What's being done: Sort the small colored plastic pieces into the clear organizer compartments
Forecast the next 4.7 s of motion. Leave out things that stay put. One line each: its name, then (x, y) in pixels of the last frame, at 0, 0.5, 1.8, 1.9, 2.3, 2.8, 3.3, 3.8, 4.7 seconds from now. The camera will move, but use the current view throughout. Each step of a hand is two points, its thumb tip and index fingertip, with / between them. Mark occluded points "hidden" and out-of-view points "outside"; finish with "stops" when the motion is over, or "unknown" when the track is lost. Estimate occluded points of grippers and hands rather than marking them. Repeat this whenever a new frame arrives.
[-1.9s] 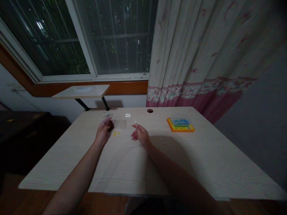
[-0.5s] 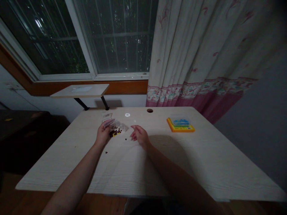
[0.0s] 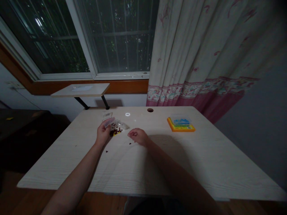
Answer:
small clear hinged plastic box: (116, 124) (116, 124) (108, 120) (104, 120) (87, 124) (92, 121) (95, 120) stops
clear hinged plastic box: (181, 119) (181, 119) (181, 119) (181, 119) (181, 119) (181, 119) (180, 120) (167, 120) (118, 125)
bunch of blue plastic pieces: (181, 121) (181, 121) (181, 121) (181, 121) (181, 121) (181, 121) (182, 121) (169, 120) (121, 127)
left hand: (113, 125)/(112, 119) (113, 124)/(112, 119) (105, 122)/(102, 116) (104, 121)/(100, 116) (86, 122)/(76, 123) (97, 121)/(83, 120) (98, 123)/(85, 122) (118, 126)/(114, 115) (113, 122)/(114, 118)
right hand: (128, 136)/(128, 136) (129, 142)/(128, 143) (112, 144)/(111, 146) (114, 139)/(113, 142) (116, 136)/(116, 137) (148, 125)/(146, 126) (177, 120)/(180, 111) (163, 122)/(166, 113) (117, 127)/(117, 122)

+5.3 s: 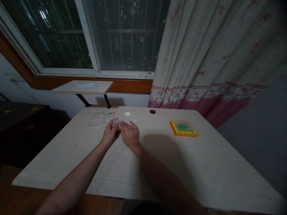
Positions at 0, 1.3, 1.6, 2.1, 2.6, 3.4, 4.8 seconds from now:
clear hinged plastic box: (119, 125) (119, 124) (121, 124) (121, 120) (119, 123) (119, 125) (126, 116)
bunch of blue plastic pieces: hidden (115, 130) (116, 127) (118, 123) (116, 125) (116, 129) (118, 129)
left hand: (118, 123)/(117, 119) (107, 117)/(113, 118) (109, 117)/(111, 117) (114, 122)/(112, 118) unknown
right hand: (121, 128)/(118, 124) (128, 122)/(126, 123) (129, 122)/(128, 122) (129, 124)/(127, 123) (129, 126)/(126, 125) (132, 126)/(126, 123) (133, 120)/(133, 121)

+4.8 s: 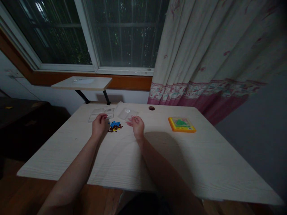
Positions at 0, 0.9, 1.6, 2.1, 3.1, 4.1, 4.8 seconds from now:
clear hinged plastic box: (182, 122) (182, 122) (182, 122) (182, 122) (181, 121) (125, 121) (122, 121)
bunch of green plastic pieces: (180, 122) (180, 122) (180, 122) (180, 122) (178, 122) (123, 123) (121, 122)
left hand: (105, 118)/(108, 116) (118, 125)/(120, 122) (122, 129)/(123, 124) (121, 128)/(122, 125) (123, 128)/(125, 127) (123, 127)/(121, 118) (123, 126)/(120, 119)
right hand: (132, 116)/(132, 117) (131, 117)/(133, 116) (125, 104)/(127, 105) (139, 114)/(139, 111) (183, 126)/(181, 116) (129, 128)/(127, 117) (127, 127)/(123, 122)

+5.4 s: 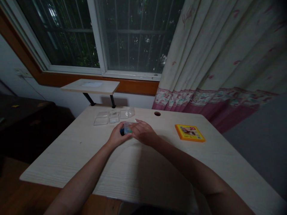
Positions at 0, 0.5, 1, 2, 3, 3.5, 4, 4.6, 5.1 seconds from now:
clear hinged plastic box: (130, 128) (128, 127) (125, 126) (132, 127) (118, 115) (108, 114) (124, 124) (125, 126) (126, 126)
bunch of green plastic pieces: (129, 130) (130, 130) (125, 129) (130, 132) (118, 120) (107, 119) (121, 128) (121, 130) (122, 131)
left hand: (130, 133)/(127, 124) (130, 131)/(127, 125) (127, 128)/(125, 123) (122, 127)/(127, 120) (111, 117)/(109, 112) (101, 116)/(99, 112) (118, 123)/(115, 116) (120, 127)/(118, 116) (122, 130)/(120, 116)
right hand: (131, 132)/(128, 128) (133, 133)/(130, 129) (129, 132)/(127, 127) (140, 115)/(139, 120) (164, 125)/(157, 129) (167, 128)/(161, 132) (165, 129)/(160, 133) stops

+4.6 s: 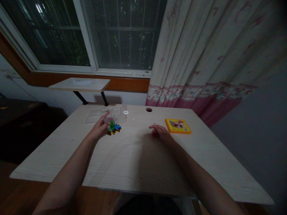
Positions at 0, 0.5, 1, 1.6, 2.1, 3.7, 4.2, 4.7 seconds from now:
clear hinged plastic box: (115, 121) (115, 121) (116, 120) (117, 120) (118, 120) (89, 115) (88, 116) (86, 116)
left hand: (111, 123)/(109, 113) (112, 125)/(110, 113) (114, 126)/(112, 113) (113, 125)/(111, 114) (114, 127)/(114, 115) (90, 114)/(80, 113) unknown

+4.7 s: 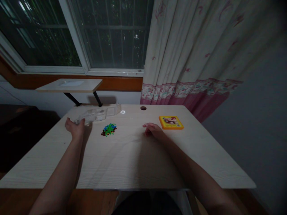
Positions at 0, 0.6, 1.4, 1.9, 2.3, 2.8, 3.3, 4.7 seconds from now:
clear hinged plastic box: (79, 118) (85, 119) stops
yellow-orange plastic case: (171, 122) (170, 122) (169, 123) (168, 123) (167, 123) (140, 117) (106, 121) (104, 119)
left hand: (84, 119)/(70, 115) (113, 130)/(114, 120) (116, 134)/(118, 124) (117, 134)/(119, 126) (116, 130)/(118, 124) (116, 130)/(115, 118) (100, 123)/(104, 112) (89, 115)/(101, 113)
right hand: (145, 125)/(144, 127) (164, 126)/(167, 116) (168, 130)/(172, 117) (166, 131)/(169, 118) (166, 130)/(169, 118) (139, 126)/(143, 111) (106, 129)/(113, 117) (116, 120)/(116, 117)

